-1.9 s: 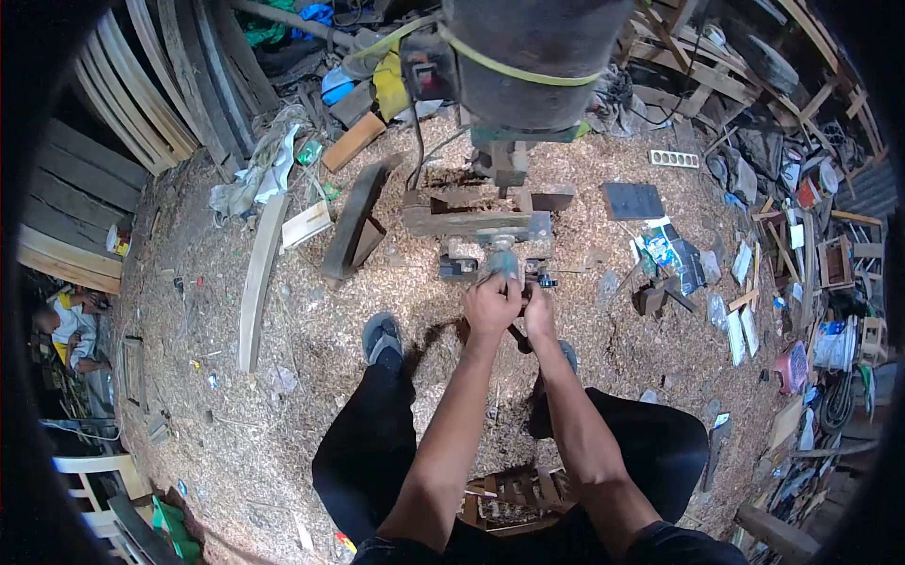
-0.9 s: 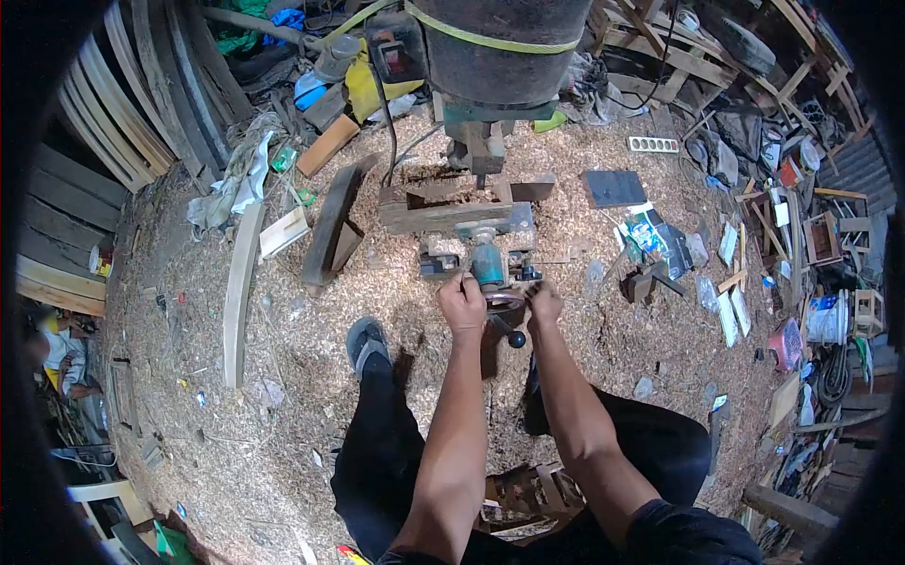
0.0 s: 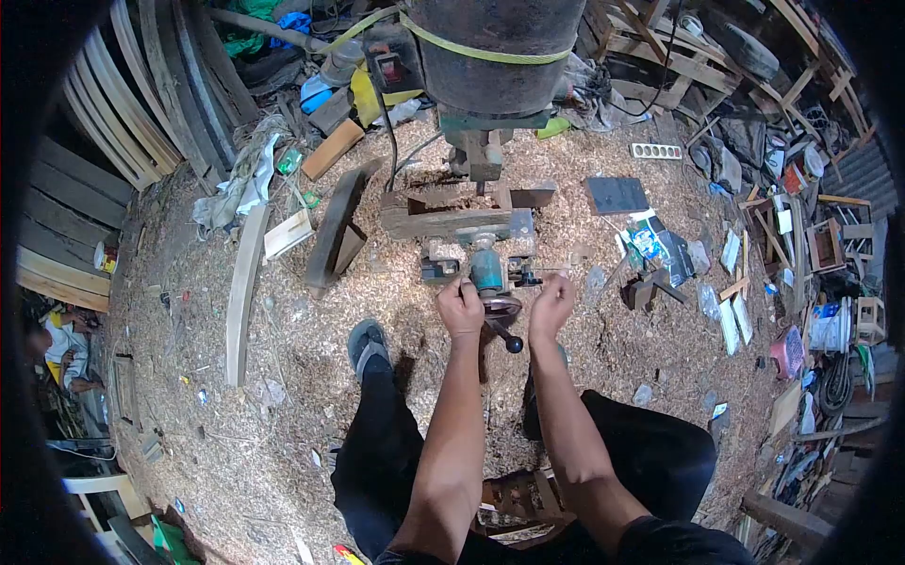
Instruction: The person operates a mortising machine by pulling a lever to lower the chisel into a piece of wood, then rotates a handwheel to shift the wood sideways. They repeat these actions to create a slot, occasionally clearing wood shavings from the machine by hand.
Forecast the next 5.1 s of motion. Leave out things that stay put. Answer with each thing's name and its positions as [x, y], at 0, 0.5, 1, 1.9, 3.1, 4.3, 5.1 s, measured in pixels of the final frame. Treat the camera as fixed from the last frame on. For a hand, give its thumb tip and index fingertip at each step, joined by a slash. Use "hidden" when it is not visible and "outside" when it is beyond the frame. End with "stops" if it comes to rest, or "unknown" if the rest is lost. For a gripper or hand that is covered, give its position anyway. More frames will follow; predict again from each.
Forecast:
right hand: [557, 273]/[546, 276] [552, 280]/[543, 278] [548, 287]/[543, 293] [546, 273]/[543, 285] [541, 278]/[529, 286] [537, 276]/[524, 285] [538, 278]/[521, 281]

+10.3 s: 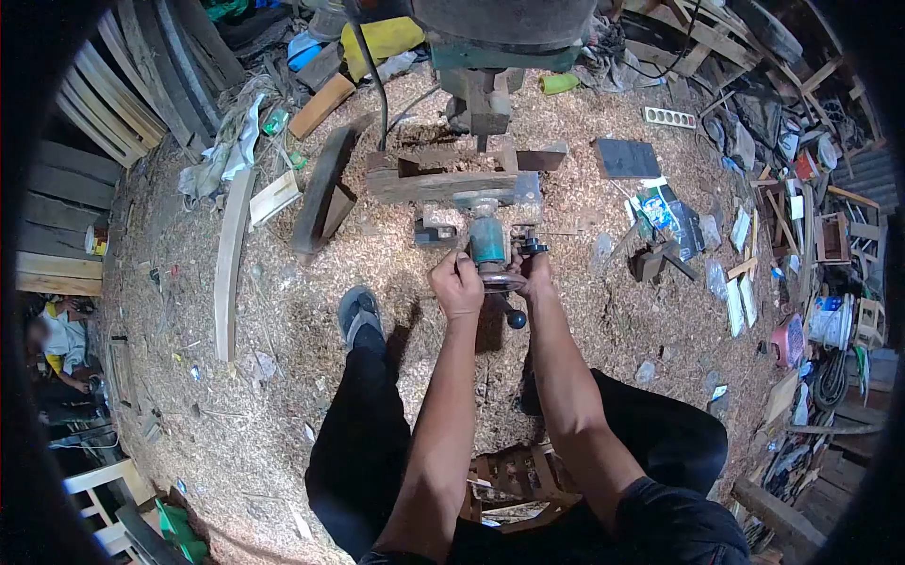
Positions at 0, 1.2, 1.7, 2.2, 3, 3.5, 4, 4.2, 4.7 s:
right hand: [535, 241]/[517, 245] [543, 242]/[531, 246] [535, 243]/[539, 242] [535, 243]/[538, 253] [548, 244]/[534, 249] [542, 246]/[528, 253] [549, 246]/[522, 249] [539, 245]/[533, 251] [543, 250]/[518, 252]

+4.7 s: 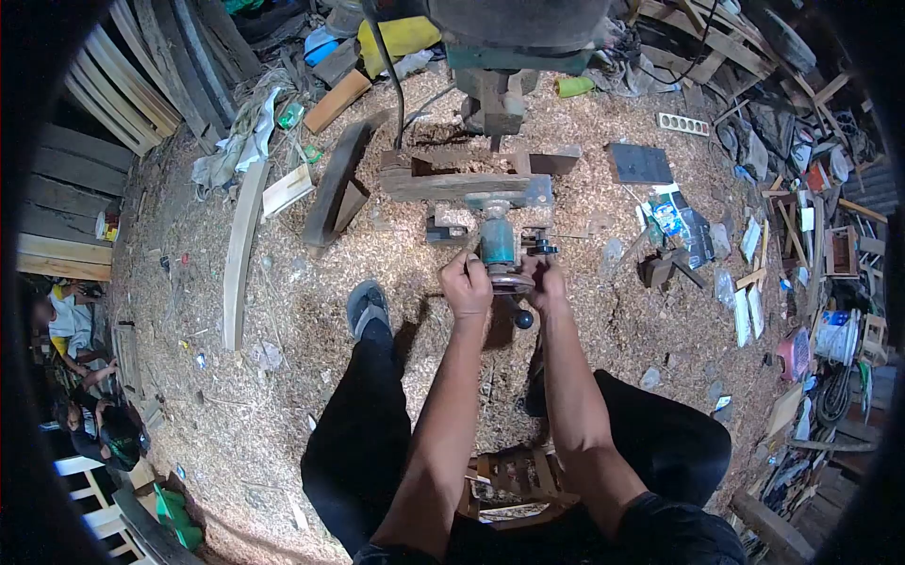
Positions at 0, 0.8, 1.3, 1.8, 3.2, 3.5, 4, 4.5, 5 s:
metal handwheel: [506, 282] [500, 286] [483, 285] [493, 285] stops
crank handle with black ball knob: [523, 319] [518, 318] [457, 315] [491, 317] [513, 323] stops
left hand: [469, 257]/[475, 273] [475, 259]/[482, 264] [430, 245]/[468, 268] [474, 274]/[479, 279] [400, 251]/[375, 205] [346, 9]/outside outside unknown
right hand: [553, 252]/[529, 253] [500, 300]/[491, 304] [452, 292]/[449, 285] [491, 301]/[489, 300] [678, 334]/[704, 284] [675, 276]/[701, 210] [675, 171]/[682, 124] unknown

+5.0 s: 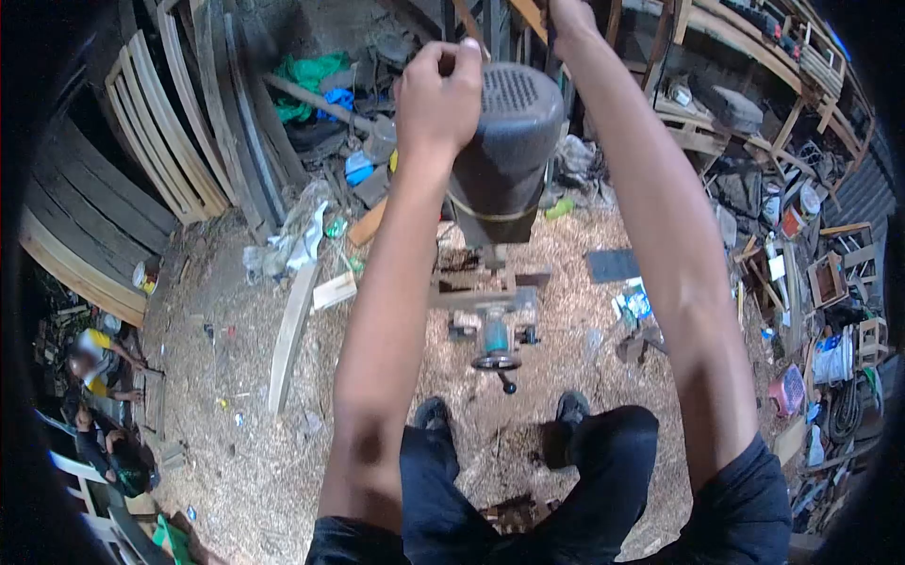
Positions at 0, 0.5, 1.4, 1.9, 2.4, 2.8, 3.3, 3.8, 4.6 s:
long feed lever with black grip: [553, 49] [575, 112] [577, 140] [586, 171] [598, 193] [597, 211] [608, 254] [580, 280] [587, 226]
grey mortiser motor head: [503, 148] [509, 162] [515, 163] [515, 169] [517, 168] [515, 168] [512, 180] [514, 183] [512, 188]
left hand: [469, 41]/[463, 56] [488, 105]/[456, 83] [469, 105]/[459, 87] [469, 116]/[460, 98] [469, 118]/[462, 101] [467, 122]/[464, 107] [468, 126]/[468, 109] [471, 133]/[470, 116] [471, 134]/[471, 118]
right hand: outside/[549, 5] [615, 4]/[576, 23] [614, 28]/[593, 47] [637, 81]/[607, 94] [644, 128]/[623, 151] [647, 164]/[622, 184] [643, 241]/[621, 255] [626, 327]/[607, 327] [662, 186]/[608, 207]

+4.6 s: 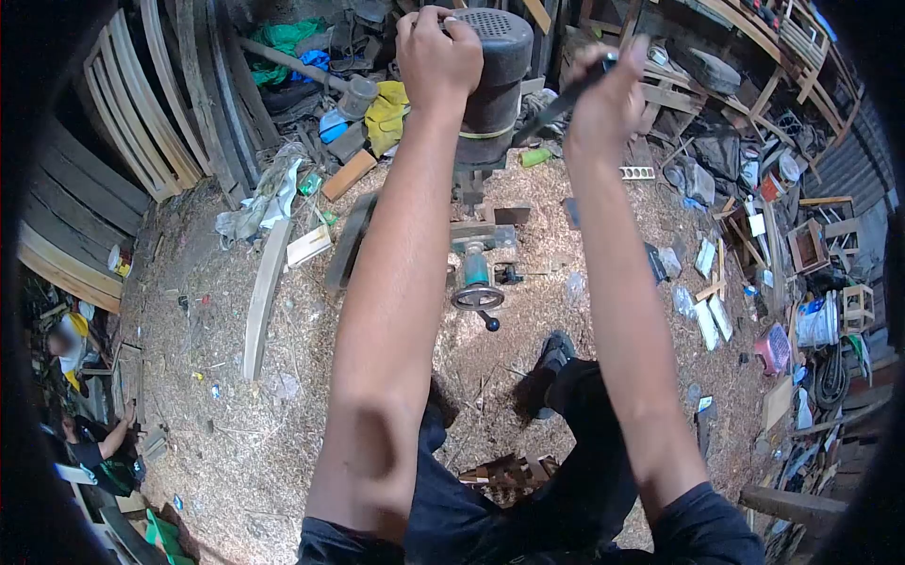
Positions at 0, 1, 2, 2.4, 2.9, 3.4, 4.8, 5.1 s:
crank handle with black ball knob: [492, 323] [492, 323] [475, 328] [464, 322] [466, 323] [493, 320] [469, 322] [464, 321]
long feed lever with black grip: [568, 96] [552, 33] hidden hidden hidden hidden hidden hidden
left hand: [453, 23]/[454, 17] [387, 104]/[371, 91] [460, 276]/[459, 281] [450, 277]/[466, 288] [452, 280]/[468, 291] [464, 282]/[469, 282] [481, 322]/[448, 288] [472, 324]/[448, 289]
right hand: [635, 45]/[587, 69] [555, 31]/[558, 34] [476, 307]/[482, 300] [472, 310]/[472, 316] [471, 312]/[469, 318] [492, 312]/[490, 320] [515, 293]/[511, 291] [486, 301]/[488, 284]

